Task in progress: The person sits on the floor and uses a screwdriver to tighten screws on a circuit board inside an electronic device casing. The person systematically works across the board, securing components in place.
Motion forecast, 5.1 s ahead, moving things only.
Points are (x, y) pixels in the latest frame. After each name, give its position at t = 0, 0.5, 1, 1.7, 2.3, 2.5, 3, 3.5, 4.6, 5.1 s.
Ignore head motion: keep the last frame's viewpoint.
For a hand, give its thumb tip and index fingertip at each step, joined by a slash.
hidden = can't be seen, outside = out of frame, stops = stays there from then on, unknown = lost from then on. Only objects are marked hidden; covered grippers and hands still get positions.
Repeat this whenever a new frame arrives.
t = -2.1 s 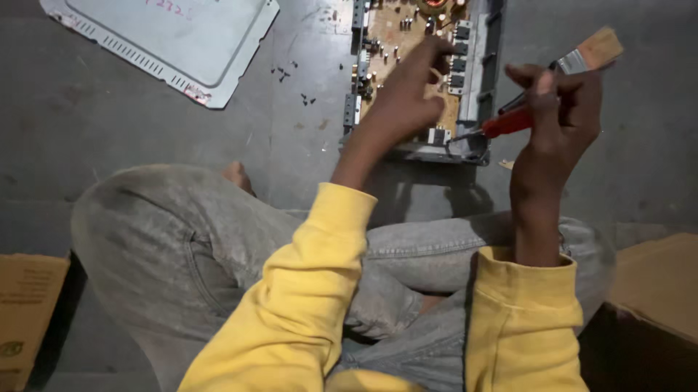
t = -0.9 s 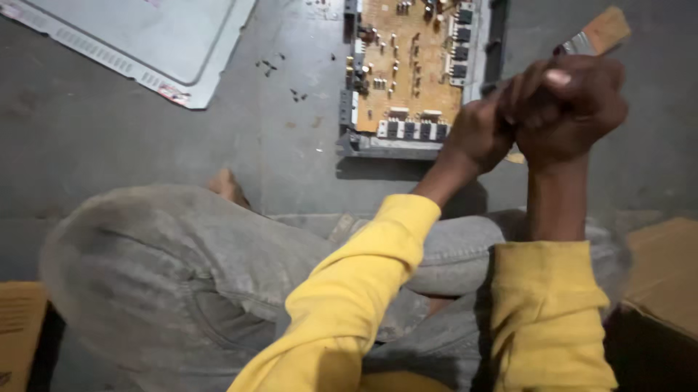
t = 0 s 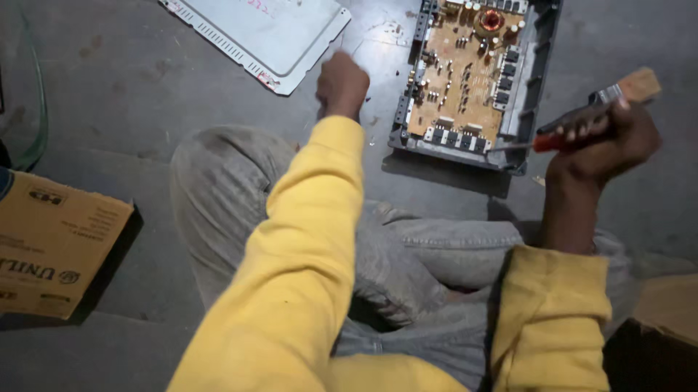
red-handled screwdriver: (551, 142) (546, 135) (551, 152) (535, 161) (532, 155) (518, 149) (477, 133) (455, 124) (469, 85) (464, 91)
small black screw: hidden hidden (468, 124) (465, 131) (464, 126) (453, 123) (443, 142) (439, 138) hidden hidden
left hand: (355, 69)/(348, 63) (356, 74)/(353, 71) (456, 123)/(464, 126) (454, 123)/(460, 128) (457, 126)/(461, 129) (456, 133)/(459, 128) (447, 145)/(445, 134) (448, 144)/(451, 137) (437, 116)/(434, 103) (440, 113)/(444, 98)
right hand: (624, 106)/(606, 132) (638, 110)/(612, 140) (661, 152)/(627, 172) (634, 163)/(603, 184) (631, 157)/(599, 183) (610, 149)/(578, 176) (545, 116)/(528, 152) (512, 99)/(503, 140) (450, 86)/(496, 26) (449, 89)/(481, 39)

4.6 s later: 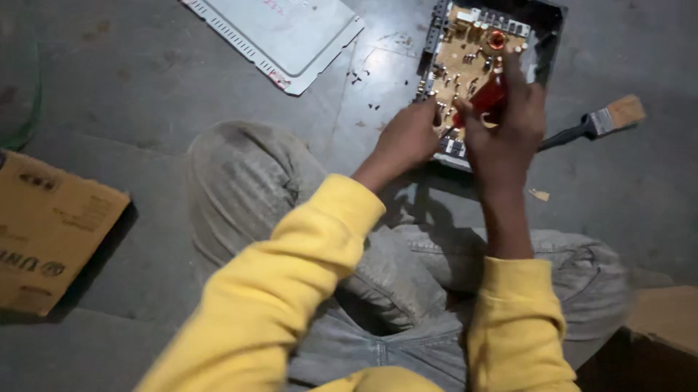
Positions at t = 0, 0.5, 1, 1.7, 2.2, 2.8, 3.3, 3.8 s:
red-handled screwdriver: (480, 103) (475, 109) (472, 108) (478, 108) (471, 113) (471, 112) (454, 121) (455, 121)
left hand: (444, 131)/(441, 118) (446, 128)/(451, 114) (451, 125)/(452, 93) (440, 130)/(461, 92) (447, 126)/(454, 110) (441, 128)/(453, 120) (442, 132)/(451, 119) (418, 119)/(426, 104)
right hand: (461, 103)/(510, 51) (461, 106)/(496, 62) (467, 115)/(493, 73) (460, 104)/(483, 59) (458, 106)/(487, 61) (461, 116)/(481, 68) (464, 85)/(462, 108) (471, 68)/(468, 104)

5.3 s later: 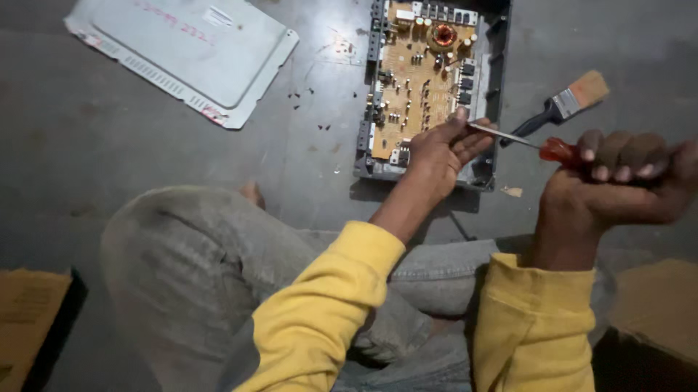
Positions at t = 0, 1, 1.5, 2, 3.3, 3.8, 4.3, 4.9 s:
red-handled screwdriver: (561, 151) (537, 91) (503, 69) (498, 64) (518, 37) (500, 38) (497, 39) (487, 42)
small black screw: (466, 122) (470, 101) (465, 97) (466, 95) hidden hidden hidden hidden
left hand: (459, 113)/(467, 119) (482, 120)/(480, 94) (480, 128)/(481, 93) (481, 129)/(476, 95) (444, 117)/(458, 69) (436, 115)/(456, 73) (439, 117)/(456, 76) (437, 116)/(454, 79)
right hand: outside/(641, 185) (622, 65)/(584, 101) (565, 19)/(544, 59) (550, 15)/(544, 60) (524, 20)/outside (506, 31)/outside (513, 32)/outside (504, 32)/outside

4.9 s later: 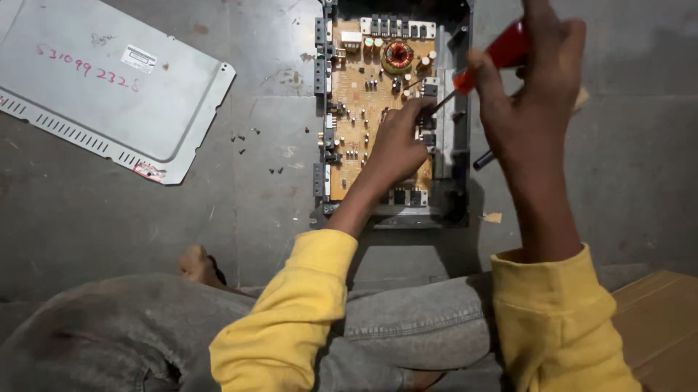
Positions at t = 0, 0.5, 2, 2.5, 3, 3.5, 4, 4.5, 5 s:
red-handled screwdriver: (469, 78) (469, 82) (469, 110) (460, 114) (472, 112) (470, 111) (492, 116) (511, 120) (506, 125)
left hand: (415, 143)/(431, 100) (477, 224)/(467, 215) (435, 130)/(453, 112) (434, 133)/(453, 117) (437, 137)/(459, 106) (468, 129)/(459, 74) (508, 91)/(507, 85) (271, 109)/(265, 112) (273, 156)/(274, 146)
right hand: (489, 62)/(530, 5) (475, 68)/(523, 14) (478, 96)/(521, 36) (479, 105)/(519, 48) (492, 96)/(529, 54) (477, 98)/(500, 52) (480, 87)/(479, 54) (543, 112)/(575, 82) (553, 112)/(546, 102)

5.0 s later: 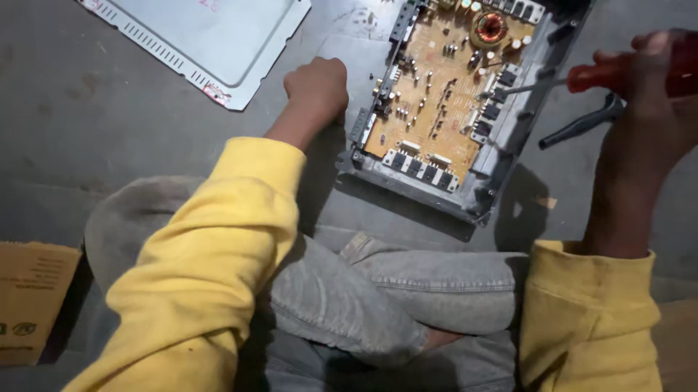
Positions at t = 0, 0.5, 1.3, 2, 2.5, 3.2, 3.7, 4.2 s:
red-handled screwdriver: (589, 77) (630, 69) (594, 124) (602, 86) (581, 70) (575, 1) (575, 2) outside
open device casing with circuit board: (458, 89) (458, 89) (458, 89) (458, 89) (458, 89) (446, 78) (450, 75) (455, 73)
small black screw: hidden (474, 58) (511, 129) (525, 69) (519, 72) (497, 44) (503, 43) (515, 40)
left hand: (331, 95)/(332, 87) (465, 48)/(474, 53) (500, 132)/(508, 131) (519, 112)/(530, 71) (518, 108)/(529, 72) (532, 121)/(527, 105) (515, 146)/(518, 108) (517, 117)/(523, 89)
right hand: (649, 64)/(642, 54) outside (642, 124)/(638, 122) (637, 88)/(668, 84) (608, 78)/(646, 68) (593, 0)/outside outside outside

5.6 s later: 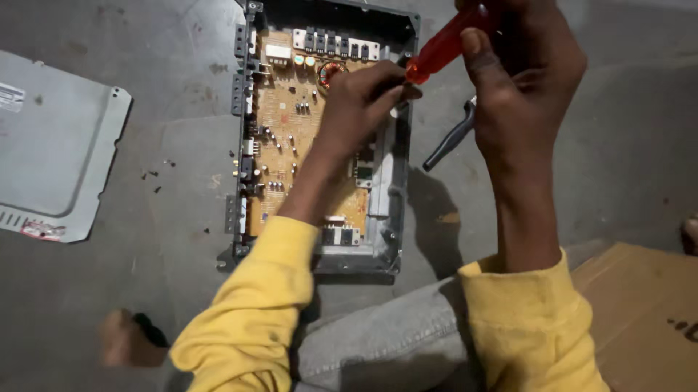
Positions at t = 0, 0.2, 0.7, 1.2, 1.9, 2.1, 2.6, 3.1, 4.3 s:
red-handled screwdriver: (428, 62) (417, 63) (406, 60) (412, 57) (409, 66) (419, 73) (401, 71) (390, 68) hidden
left hand: (405, 84)/(415, 78) (396, 91)/(399, 79) (397, 90)/(393, 76) (397, 92)/(396, 76) (392, 96)/(402, 87) (394, 95)/(408, 83) (395, 96)/(403, 88) (431, 105)/(425, 34) (459, 45)/(442, 42)
right hand: (466, 32)/outside (451, 37)/(471, 1) (433, 46)/outside (429, 43)/outside (422, 58)/outside (429, 55)/outside (407, 64)/outside (415, 51)/(421, 6) (437, 33)/outside

